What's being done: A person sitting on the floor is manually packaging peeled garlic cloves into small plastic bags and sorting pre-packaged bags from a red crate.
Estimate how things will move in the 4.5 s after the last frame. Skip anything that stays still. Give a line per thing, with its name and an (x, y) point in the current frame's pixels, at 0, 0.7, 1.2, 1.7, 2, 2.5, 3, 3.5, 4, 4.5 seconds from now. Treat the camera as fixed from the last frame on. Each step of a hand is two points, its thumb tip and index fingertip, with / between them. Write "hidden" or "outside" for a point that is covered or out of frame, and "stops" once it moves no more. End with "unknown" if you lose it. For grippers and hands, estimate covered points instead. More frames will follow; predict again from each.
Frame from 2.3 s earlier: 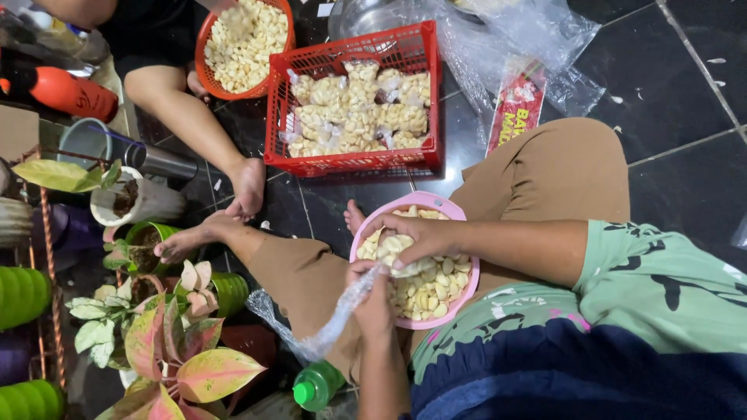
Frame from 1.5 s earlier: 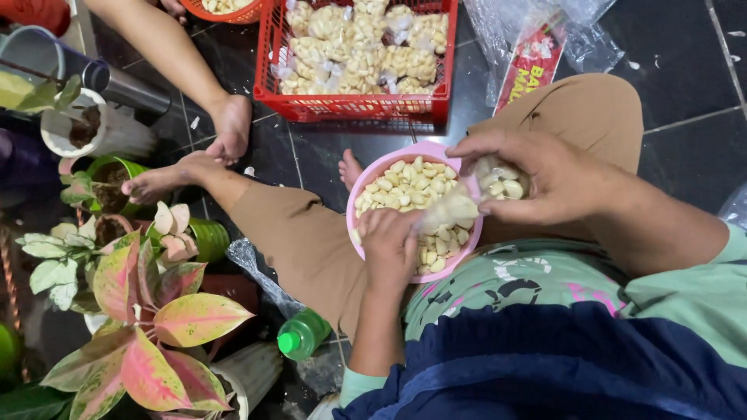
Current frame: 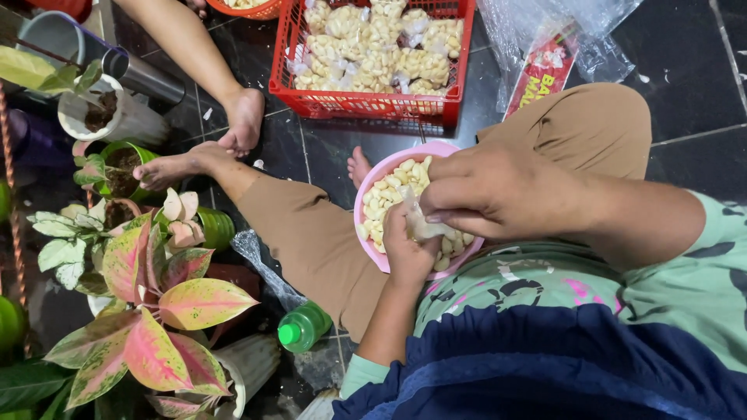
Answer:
pink plastic bowl of garlic: (414, 210) (414, 210) (414, 210) (414, 210) (414, 210) (423, 213) (419, 217) (427, 221) (424, 221) (420, 219)
small clear plastic garlic bag: (423, 218) (485, 136) (573, 18) hidden hidden hidden hidden hidden hidden hidden
small clear plastic garlic bag: hidden hidden hidden hidden hidden hidden hidden (396, 82) (390, 82) (416, 61)
left hand: (442, 224)/(419, 204) (436, 231)/(408, 190) (436, 233)/(426, 198) (443, 224)/(426, 186) (445, 248)/(429, 206) (373, 227)/(353, 199) (345, 195)/(358, 182) (363, 198)/(366, 190) (373, 203)/(375, 191) (359, 198)/(360, 188)
right hand: (436, 214)/(440, 212) (552, 99)/(551, 85) outside (547, 73)/(556, 42) (523, 85)/(518, 68) (507, 106)/(500, 93) (448, 115)/(447, 109) (383, 85)/(371, 64) (387, 95)/(381, 76) (434, 45)/(414, 41)

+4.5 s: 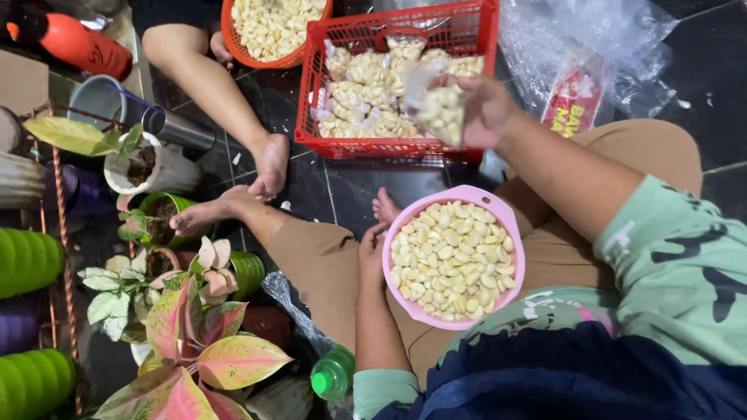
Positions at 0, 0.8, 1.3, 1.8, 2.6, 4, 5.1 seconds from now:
pink plastic bowl of garlic: (453, 258) (486, 261) stops
small clear plastic garlic bag: (440, 108) (474, 230) (460, 232) (445, 228) (541, 226) (467, 264) (643, 164)
left hand: (387, 237)/(387, 226) (378, 241)/(370, 243) (439, 245)/(418, 209) (388, 249)/(376, 248) (473, 277)/(483, 245) (470, 256)/(445, 226) (466, 257)/(458, 231)
right hand: (457, 92)/(436, 88) (470, 228)/(446, 216) (470, 228)/(435, 191) (462, 229)/(431, 182) (563, 252)/(523, 191) (491, 266)/(483, 268) outside

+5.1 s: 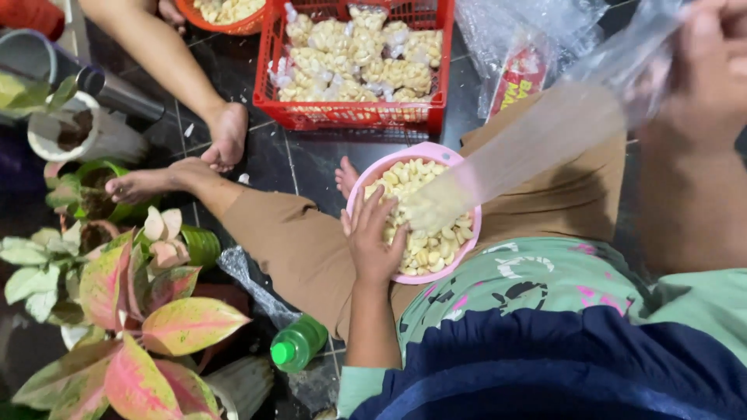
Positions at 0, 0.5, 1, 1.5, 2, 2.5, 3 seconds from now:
small clear plastic garlic bag: (549, 134) (553, 26) (570, 65) hidden hidden hidden hidden
left hand: (407, 231)/(398, 205) (400, 231)/(407, 205) (436, 224)/(429, 190) (425, 221)/(410, 186) (352, 222)/(335, 204) (347, 227)/(355, 216) (349, 228)/(367, 218)
right hand: (697, 26)/(695, 9) (641, 64)/(637, 51) (627, 89)/(667, 67) (426, 216)/(419, 176) (455, 168)/(451, 153) (445, 169)/(437, 168) (442, 173)/(426, 174)

